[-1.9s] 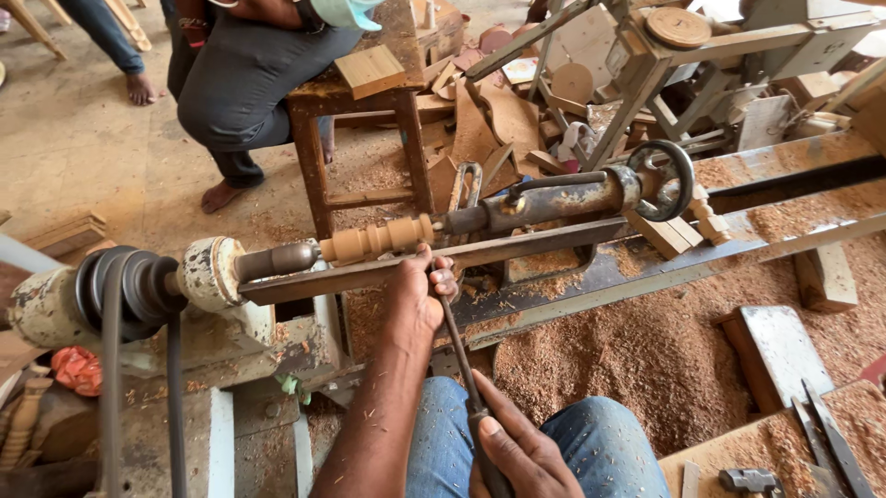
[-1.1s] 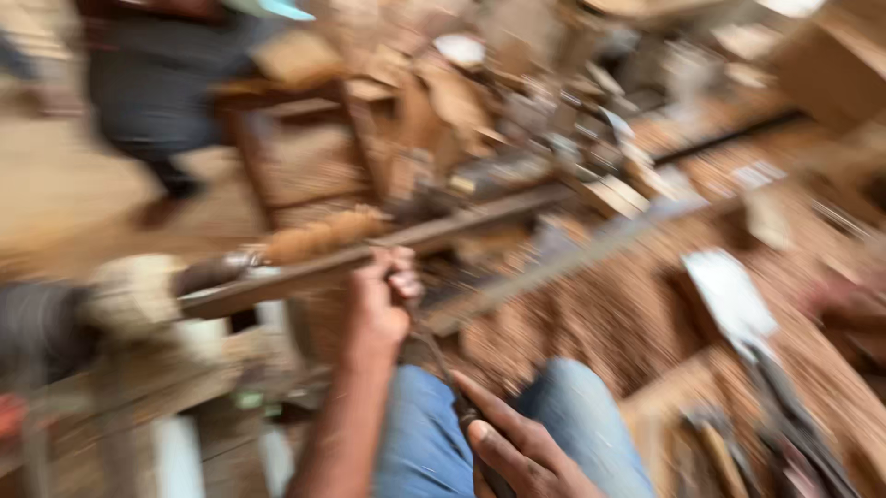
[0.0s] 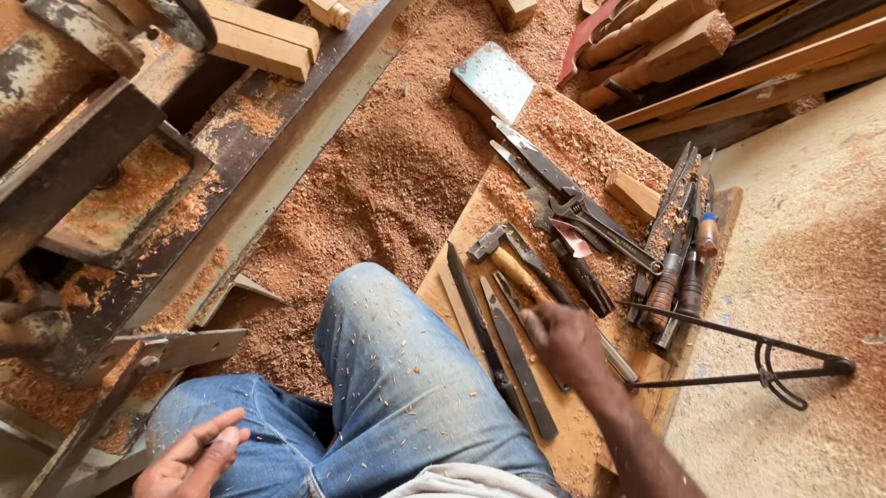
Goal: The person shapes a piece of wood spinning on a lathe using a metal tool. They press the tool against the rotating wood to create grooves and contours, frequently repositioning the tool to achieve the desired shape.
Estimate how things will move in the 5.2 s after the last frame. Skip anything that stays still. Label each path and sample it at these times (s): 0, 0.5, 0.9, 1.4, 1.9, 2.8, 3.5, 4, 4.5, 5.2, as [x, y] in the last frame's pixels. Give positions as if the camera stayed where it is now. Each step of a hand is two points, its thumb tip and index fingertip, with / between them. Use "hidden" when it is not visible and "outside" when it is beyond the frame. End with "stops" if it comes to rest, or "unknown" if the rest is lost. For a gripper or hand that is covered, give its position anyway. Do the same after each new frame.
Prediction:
round-shafted turning chisel with dark handle: [489, 346] [489, 346] [423, 341] [300, 333] outside outside outside outside outside outside
left hand: [228, 437]/[233, 419] [227, 432]/[235, 414] [266, 412]/[273, 395] [212, 335]/[241, 341] outside outside outside outside outside outside
right hand: [526, 317]/[530, 329] [503, 324]/[510, 326] [450, 339]/[467, 316] [306, 384]/[303, 336] outside/[69, 472] outside outside outside outside outside

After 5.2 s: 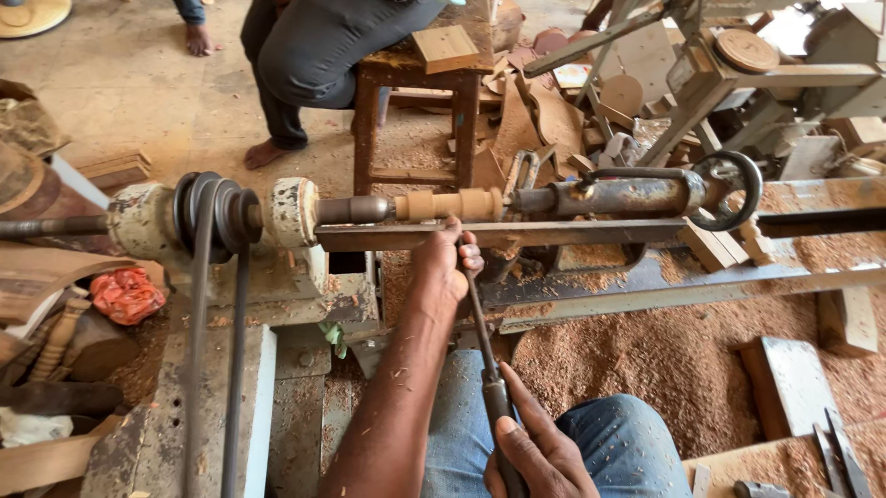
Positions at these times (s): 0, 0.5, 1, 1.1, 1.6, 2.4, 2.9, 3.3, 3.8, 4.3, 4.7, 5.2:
round-shafted turning chisel with dark handle: [489, 360] [486, 369] [534, 378] [546, 376] [555, 369] [552, 363] [556, 363] [558, 363] [558, 361] [554, 360] [550, 360] [546, 365]
left hand: [455, 221]/[461, 225] [443, 224]/[463, 238] [481, 233]/[493, 242] [496, 230]/[500, 238] [492, 229]/[494, 231] [494, 223]/[500, 227] [495, 225]/[500, 229] [495, 224]/[507, 232] [494, 223]/[517, 237] [498, 222]/[502, 227] [497, 224]/[498, 228] [486, 222]/[511, 237]
right hand: [502, 416]/[501, 369] [497, 424]/[496, 375] [547, 445]/[537, 392] [558, 433]/[549, 389] [569, 425]/[556, 382] [560, 415]/[551, 373] [567, 408]/[552, 370] [568, 408]/[553, 370] [569, 409]/[555, 371] [565, 412]/[555, 371] [562, 415]/[552, 371] [556, 419]/[547, 375]

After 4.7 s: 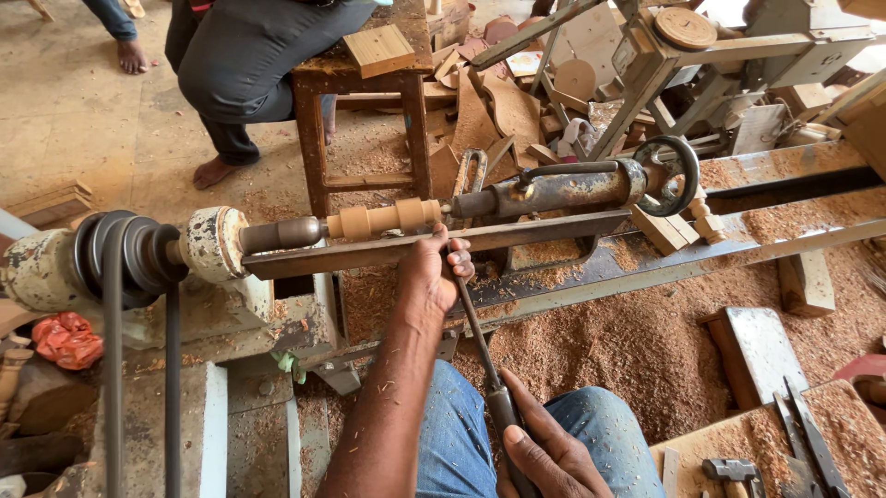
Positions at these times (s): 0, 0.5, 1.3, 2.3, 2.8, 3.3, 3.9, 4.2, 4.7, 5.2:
round-shafted turning chisel with dark handle: [490, 371] [486, 376] [484, 373] outside hidden hidden [683, 453] stops
flat pointed steel chisel: outside outside outside outside hidden hidden [514, 341] [507, 315] stops
left hand: [442, 227]/[444, 231] [431, 226]/[459, 238] [425, 225]/[460, 237] [476, 395]/[480, 398] [494, 415]/[494, 404] [562, 415]/[546, 408] [439, 233]/[461, 240] [434, 231]/[447, 234] [434, 233]/[445, 235] [430, 231]/[440, 233]
right hand: [508, 425]/[501, 377] [502, 431]/[496, 381] [500, 433]/[492, 379] outside outside unknown

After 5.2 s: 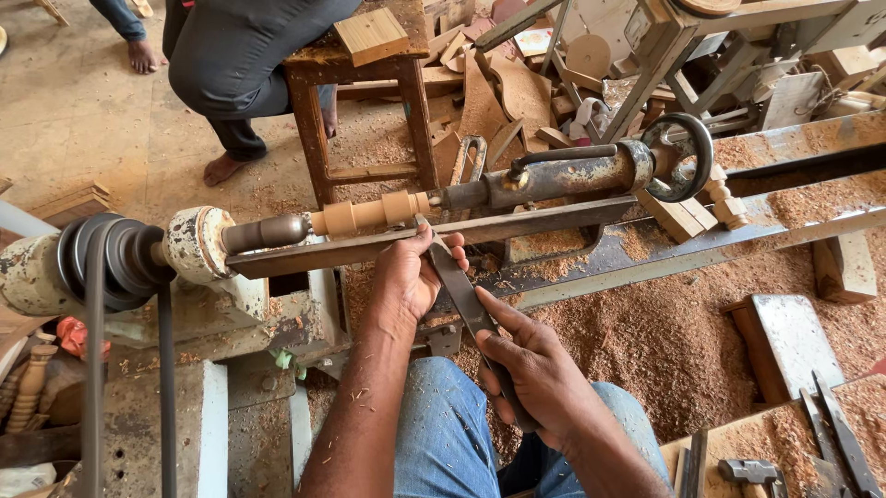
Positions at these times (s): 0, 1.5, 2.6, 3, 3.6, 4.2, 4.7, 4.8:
flat pointed steel chisel: [475, 315] [472, 291] [487, 298] [460, 304] [496, 275] [482, 271] [490, 256] [489, 253]
left hand: [424, 223]/[436, 225] [429, 220]/[449, 226] [429, 221]/[452, 232] [431, 223]/[455, 240] [435, 224]/[453, 232] [433, 218]/[445, 224] [426, 223]/[445, 236] [427, 223]/[447, 237]
right hand: [483, 335]/[481, 291] [493, 330]/[490, 285] [496, 339]/[494, 293] [465, 346]/[476, 306] [504, 329]/[500, 286] [484, 322]/[489, 288] stops

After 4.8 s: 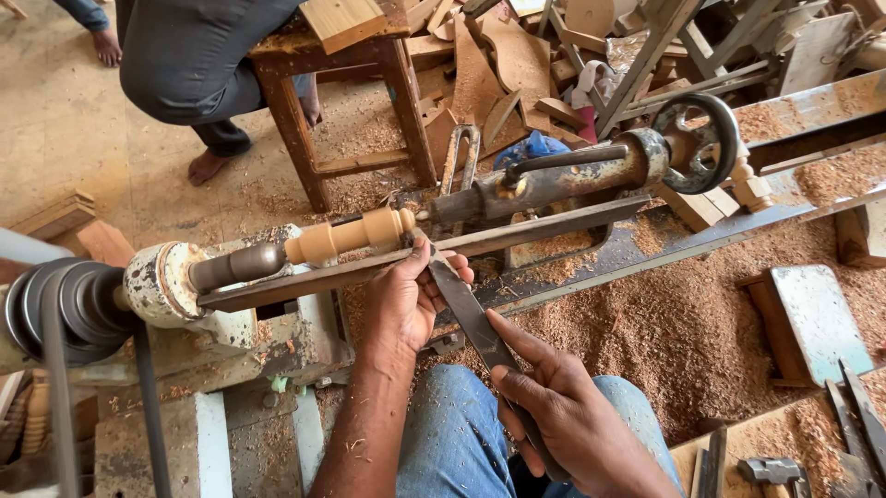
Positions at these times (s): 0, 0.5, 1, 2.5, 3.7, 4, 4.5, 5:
flat pointed steel chisel: [489, 343] [488, 340] [494, 340] [505, 327] [488, 340] [493, 336] [505, 327] [482, 338]
right hand: [495, 368]/[488, 315] [491, 361]/[488, 312] [506, 370]/[496, 314] [532, 359]/[513, 310] [501, 376]/[492, 327] [505, 367]/[496, 317] [519, 348]/[502, 298] [499, 386]/[489, 327]

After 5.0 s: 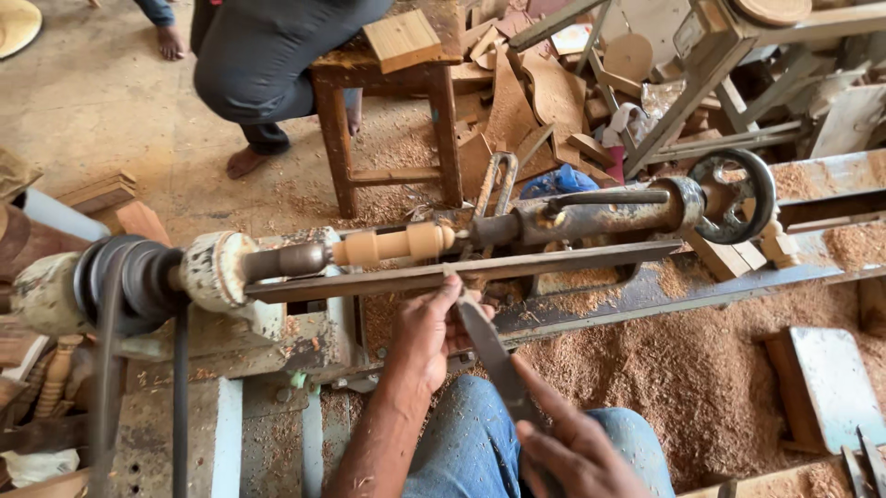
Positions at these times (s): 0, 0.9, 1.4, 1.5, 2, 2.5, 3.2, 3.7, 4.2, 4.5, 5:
flat pointed steel chisel: [504, 376] [446, 391] [456, 375] [461, 372] [450, 379] [426, 382] [447, 381] [450, 376] [439, 381] [446, 379] [462, 375]
left hand: [450, 277]/[471, 295] [425, 273]/[446, 288] [419, 265]/[443, 279] [417, 266]/[442, 279] [419, 265]/[443, 281] [426, 266]/[445, 280] [419, 268]/[443, 282] [425, 266]/[447, 281] [426, 266]/[447, 281] [423, 267]/[447, 282] [409, 266]/[439, 283]
right hand: [520, 425]/[511, 366] [430, 428]/[456, 365] [444, 411]/[462, 354] [448, 411]/[464, 355] [438, 415]/[461, 356] [404, 430]/[446, 364] [434, 428]/[457, 358] [437, 421]/[463, 357] [422, 428]/[455, 367] [434, 427]/[463, 366] [463, 422]/[474, 360]

